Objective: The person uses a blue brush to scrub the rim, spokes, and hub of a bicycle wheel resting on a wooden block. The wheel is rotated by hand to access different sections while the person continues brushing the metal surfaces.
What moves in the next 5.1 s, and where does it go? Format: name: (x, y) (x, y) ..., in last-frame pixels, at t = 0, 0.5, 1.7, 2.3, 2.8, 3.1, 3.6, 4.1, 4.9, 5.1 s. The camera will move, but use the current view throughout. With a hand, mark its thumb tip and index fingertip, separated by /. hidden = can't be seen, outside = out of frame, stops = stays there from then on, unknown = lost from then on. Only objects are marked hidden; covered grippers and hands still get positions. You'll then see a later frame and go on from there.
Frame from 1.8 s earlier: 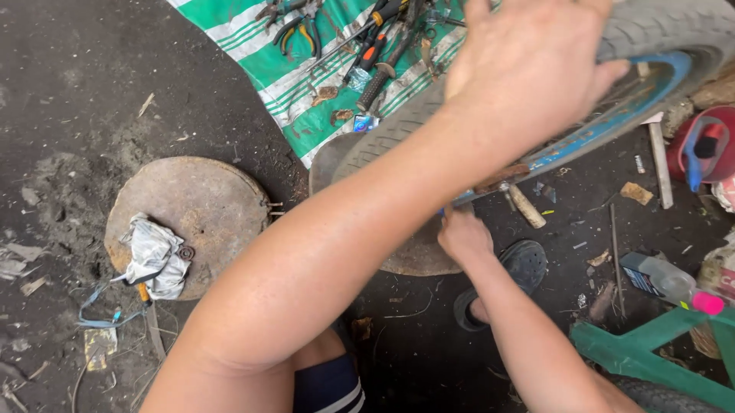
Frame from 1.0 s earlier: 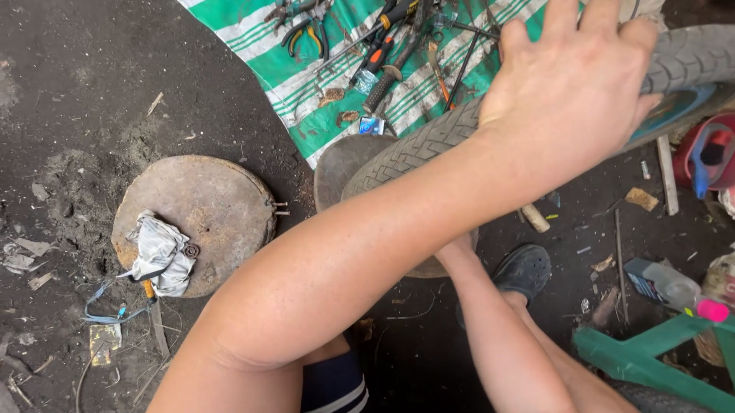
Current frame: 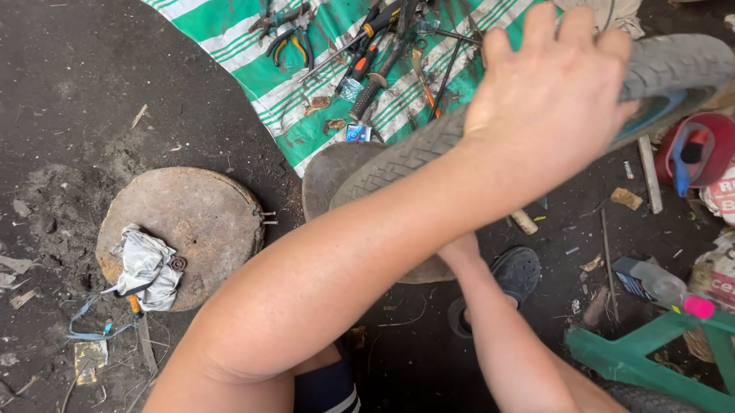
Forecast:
bicycle wheel with blue rim: (534, 128) (532, 118) (542, 136) (549, 142) (546, 128) (550, 122) (555, 125) (559, 119) stops
blue wire brush: hidden (461, 231) (447, 216) (447, 212) (456, 228) (461, 237) (467, 243) (469, 210) (502, 235) (498, 234)
left hand: (635, 107)/(604, 49) (618, 92)/(594, 32) (664, 147)/(577, 78) (535, 155)/(546, 88) (556, 167)/(564, 90) (558, 148)/(559, 83) (559, 151)/(559, 79) (546, 127)/(566, 83) (564, 135)/(581, 85) (567, 141)/(586, 89)
right hand: (436, 246)/(433, 244) (463, 240)/(463, 217) (447, 232)/(452, 214) (443, 221)/(447, 206) (461, 220)/(463, 220) (462, 255)/(465, 235) (473, 265)/(470, 247) (472, 223)/(473, 201) (506, 251)/(506, 230) (490, 230)/(491, 212)

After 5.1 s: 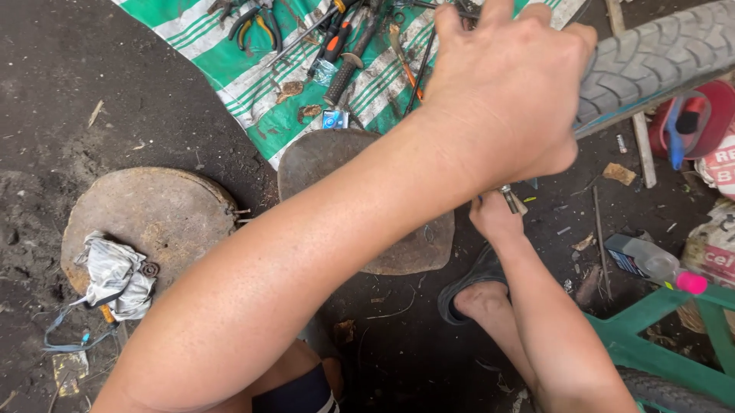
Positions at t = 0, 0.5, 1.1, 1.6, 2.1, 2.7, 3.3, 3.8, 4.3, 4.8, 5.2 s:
bicycle wheel with blue rim: (540, 94) (543, 96) (549, 99) (544, 100) (526, 130) (536, 127) (518, 108) (505, 101) (468, 127) (448, 142) (493, 153)
blue wire brush: (485, 221) (474, 218) (471, 235) (468, 220) (468, 198) (498, 174) (461, 205) (565, 101) (504, 236) (527, 189) (587, 175)
left hand: (548, 124)/(568, 63) (548, 115)/(562, 51) (536, 112)/(555, 47) (547, 132)/(561, 50) (528, 113)/(541, 28) (528, 106)/(509, 29) (524, 89)/(490, 23) (500, 87)/(464, 22) (452, 113)/(413, 17) (388, 137)/(358, 33) (445, 155)/(438, 66)
right hand: (477, 216)/(478, 197) (477, 238)/(480, 215) (477, 269)/(477, 238) (478, 248)/(474, 218) (462, 197)/(481, 187) (479, 192)/(505, 177) (452, 219)/(470, 199) (540, 126)/(575, 102) (501, 247)/(509, 231) (537, 191)/(546, 181) (588, 180)/(607, 173)

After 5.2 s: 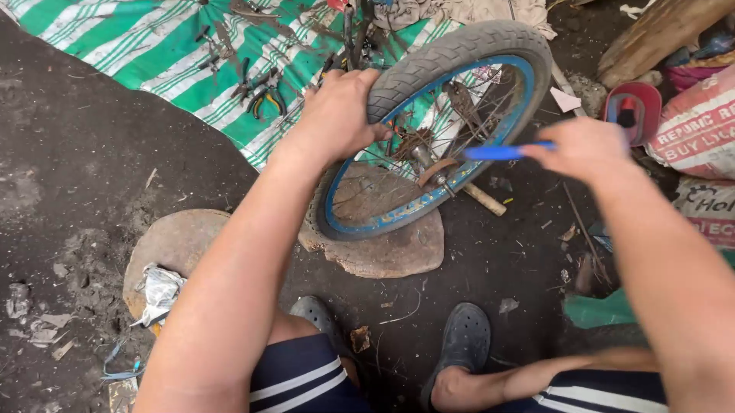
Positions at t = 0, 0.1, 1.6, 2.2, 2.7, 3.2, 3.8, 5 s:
bicycle wheel with blue rim: (427, 133) (437, 133) (445, 134) (457, 129) (450, 125) (427, 116) (420, 116) (430, 126)
blue wire brush: (519, 151) (541, 151) (564, 157) (524, 173) (503, 161) (494, 187) (472, 182) (427, 234)
left hand: (394, 138)/(380, 85) (407, 135)/(395, 76) (424, 130)/(426, 74) (443, 115)/(452, 70) (440, 108)/(444, 66) (388, 115)/(387, 61) (368, 118)/(356, 56) (396, 117)/(385, 70)
right hand: (517, 153)/(537, 149) (541, 146)/(562, 142) (555, 152)/(591, 143) (521, 171)/(544, 161) (497, 161)/(528, 162) (499, 185)/(503, 193) (472, 194)/(467, 183) (422, 235)/(430, 229)

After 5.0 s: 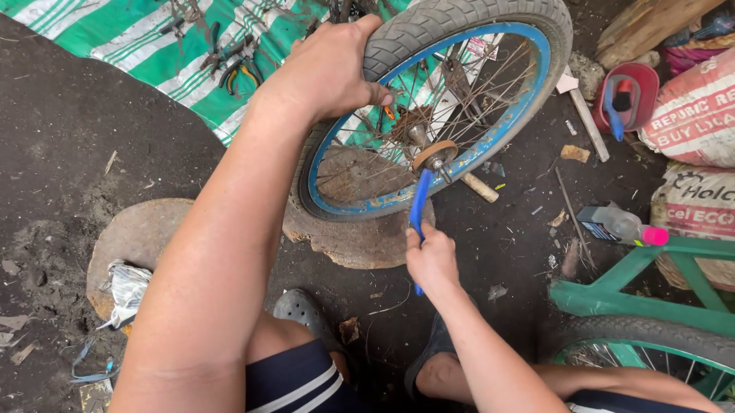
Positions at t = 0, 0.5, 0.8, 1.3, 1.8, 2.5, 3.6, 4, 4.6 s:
bicycle wheel with blue rim: (427, 115) (436, 114) (433, 117) (434, 122) (433, 125) (436, 123) (445, 123) (445, 125) (435, 127)
blue wire brush: (418, 227) (426, 232) (433, 232) (425, 236) (418, 240) (436, 215) (413, 230) (464, 216) (493, 187)
left hand: (390, 104)/(378, 47) (402, 115)/(398, 34) (400, 119)/(396, 35) (402, 125)/(398, 41) (400, 126)/(397, 47) (403, 123)/(396, 49) (408, 123)/(407, 42) (407, 127)/(401, 43) (408, 123)/(398, 44)
right hand: (412, 229)/(421, 221) (423, 232)/(418, 222) (429, 235)/(438, 223) (420, 236)/(418, 225) (414, 241)/(410, 226) (436, 221)/(438, 205) (412, 230)/(405, 234) (461, 227)/(474, 206) (497, 203)/(507, 177)

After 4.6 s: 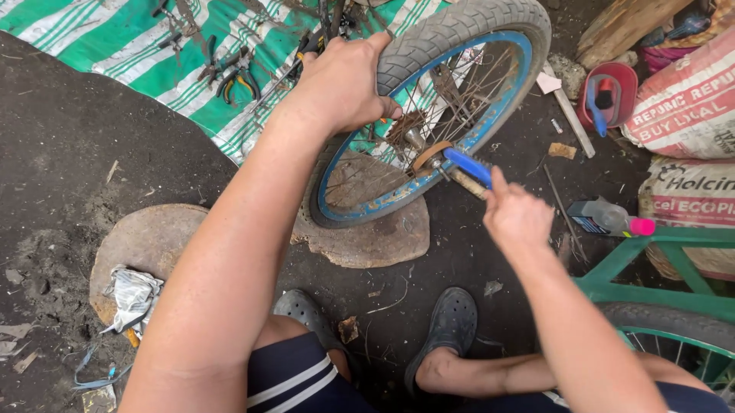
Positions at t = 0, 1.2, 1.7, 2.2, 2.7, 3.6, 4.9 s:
blue wire brush: (485, 177) (420, 231) (436, 228) (420, 222) (416, 215) (525, 179) (426, 220)
left hand: (400, 115)/(387, 41) (397, 119)/(385, 48) (407, 121)/(393, 51) (420, 120)/(408, 53) (421, 119)/(411, 51) (391, 116)/(404, 52) (387, 104)/(396, 42)
right hand: (489, 192)/(498, 167) (418, 225)/(409, 222) (436, 237)/(439, 224) (421, 222)/(417, 208) (411, 220)/(418, 199) (528, 179)/(543, 181) (430, 225)/(433, 244)

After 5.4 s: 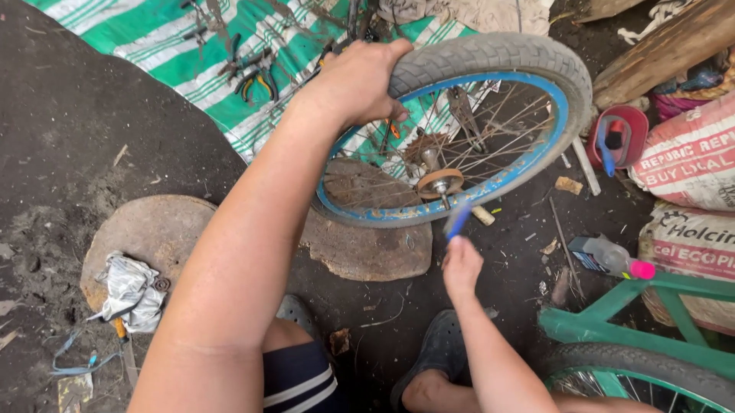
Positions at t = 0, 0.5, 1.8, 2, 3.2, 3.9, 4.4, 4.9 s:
bicycle wheel with blue rim: (446, 133) (442, 133) (348, 231) (346, 231) (337, 224) stops
blue wire brush: (456, 232) (406, 242) (574, 259) (546, 259) (423, 190) (421, 194) (420, 191) (403, 194)
left hand: (402, 119)/(412, 55) (400, 120)/(408, 54) (349, 343)/(374, 278) (380, 327)/(378, 272) (329, 295)/(333, 291) (324, 296)/(334, 288) (321, 295)/(325, 290) (320, 294)/(323, 289)
right hand: (457, 239)/(447, 255) (414, 232)/(396, 253) (577, 275)/(588, 267) (563, 290)/(554, 264) (437, 203)/(424, 187) (433, 203)/(425, 189) (433, 199)/(422, 187) (412, 203)/(403, 187)

